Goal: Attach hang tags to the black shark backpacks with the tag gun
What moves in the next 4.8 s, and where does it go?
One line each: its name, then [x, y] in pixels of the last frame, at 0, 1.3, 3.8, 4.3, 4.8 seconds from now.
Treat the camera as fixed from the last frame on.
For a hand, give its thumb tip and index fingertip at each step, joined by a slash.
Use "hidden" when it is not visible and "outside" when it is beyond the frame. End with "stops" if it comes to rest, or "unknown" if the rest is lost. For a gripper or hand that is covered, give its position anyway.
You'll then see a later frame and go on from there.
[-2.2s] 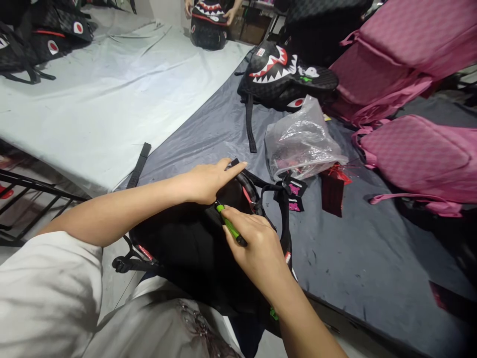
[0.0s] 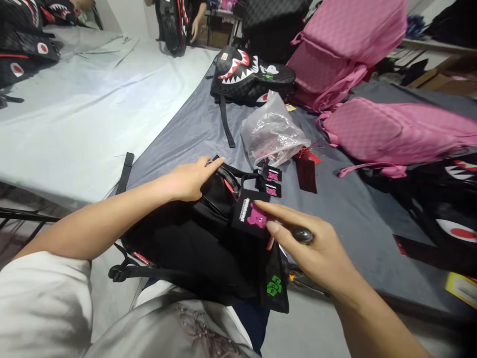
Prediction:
black checkered shark backpack: [198, 239] [205, 245] [164, 107] [182, 132] [197, 152]
green-handled pick tool: [298, 234] hidden hidden hidden [341, 155]
left hand: [198, 193]/[224, 158] [186, 211]/[192, 169] unknown
right hand: [268, 218]/[254, 206] [217, 212]/[208, 216] [286, 163]/[265, 155] [333, 165]/[328, 163] [319, 146]/[309, 139]

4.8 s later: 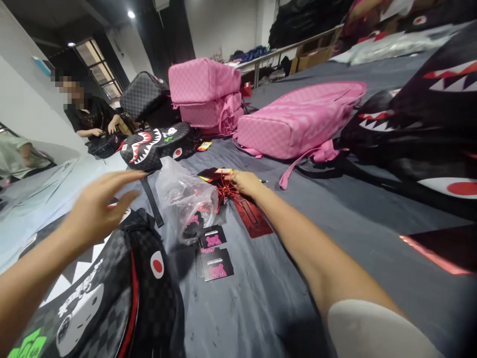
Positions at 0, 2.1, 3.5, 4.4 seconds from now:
green-handled pick tool: [257, 180] hidden outside outside
red and yellow hang tag set: [222, 175] outside outside outside
left hand: [167, 180]/[173, 169] outside outside outside
right hand: [233, 182]/[223, 179] outside outside outside

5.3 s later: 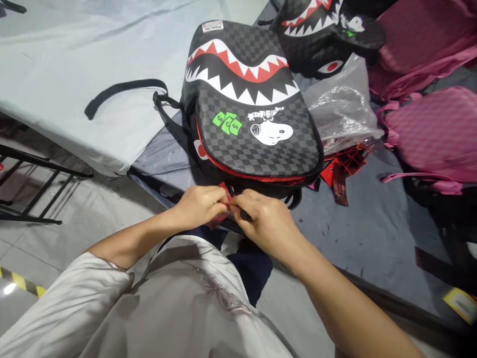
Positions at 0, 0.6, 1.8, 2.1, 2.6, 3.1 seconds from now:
green-handled pick tool: hidden hidden [243, 210] [245, 212] [254, 213] [256, 213]
red and yellow hang tag set: [223, 204] [216, 203] [207, 196] [207, 196] [210, 201] [206, 198]
left hand: [225, 202]/[223, 207] [223, 205]/[227, 210] [228, 206]/[233, 205] [231, 206]/[232, 206] [233, 207]/[240, 206] [231, 205]/[231, 208]
right hand: [238, 210]/[234, 213] [231, 207]/[230, 208] [238, 208]/[236, 209] [240, 209]/[236, 209] [243, 209]/[244, 208] [244, 209]/[245, 207]

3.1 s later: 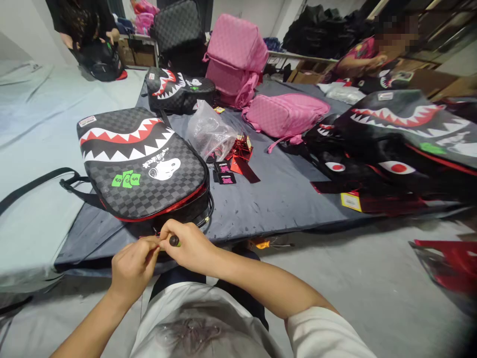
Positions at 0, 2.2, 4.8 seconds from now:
black checkered shark backpack: [142, 169] outside outside
green-handled pick tool: [174, 241] outside [308, 172]
red and yellow hang tag set: [155, 245] [414, 173] hidden
left hand: [157, 246]/[157, 249] [461, 113]/[459, 102] outside
right hand: [163, 244]/[162, 242] outside unknown

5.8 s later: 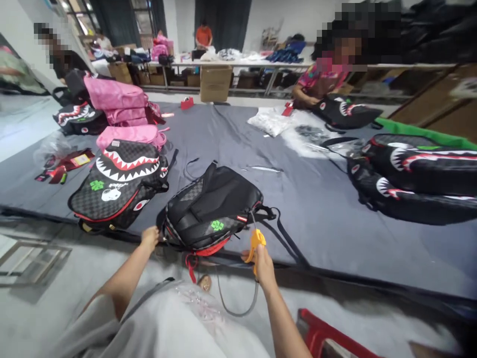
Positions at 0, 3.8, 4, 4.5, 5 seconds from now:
orange air gun with hose: [256, 247] hidden [363, 196] [309, 192] [264, 189]
right hand: [261, 239]/[251, 244] [363, 191]/[347, 183] [359, 208]/[336, 189] [311, 191]/[296, 198] [263, 193]/[265, 203]

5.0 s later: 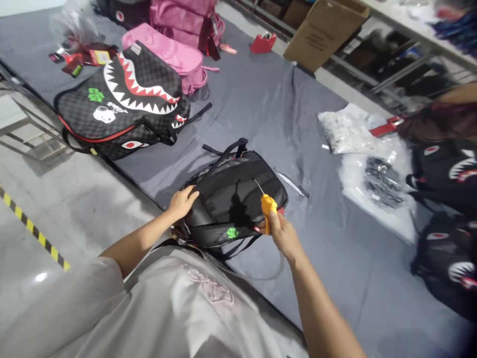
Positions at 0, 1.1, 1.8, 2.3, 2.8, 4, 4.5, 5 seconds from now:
black checkered shark backpack: [231, 199] [241, 199] [238, 196] [238, 194] [244, 194] [252, 193] stops
orange air gun with hose: [268, 209] [282, 208] [317, 253] [302, 255] [244, 271] [230, 251] [212, 276] [204, 254]
left hand: [197, 191]/[197, 187] [223, 210]/[222, 193] [230, 208]/[233, 213] [241, 227]/[245, 210] [206, 182]/[208, 187] [216, 175]/[224, 193] [220, 178]/[227, 197] [217, 189]/[220, 184]
right hand: [263, 214]/[258, 222] [281, 210]/[280, 218] [312, 251]/[312, 271] [312, 250]/[311, 263] [244, 278]/[239, 278] [228, 255]/[219, 251] [208, 274]/[207, 273] [198, 259]/[198, 262]

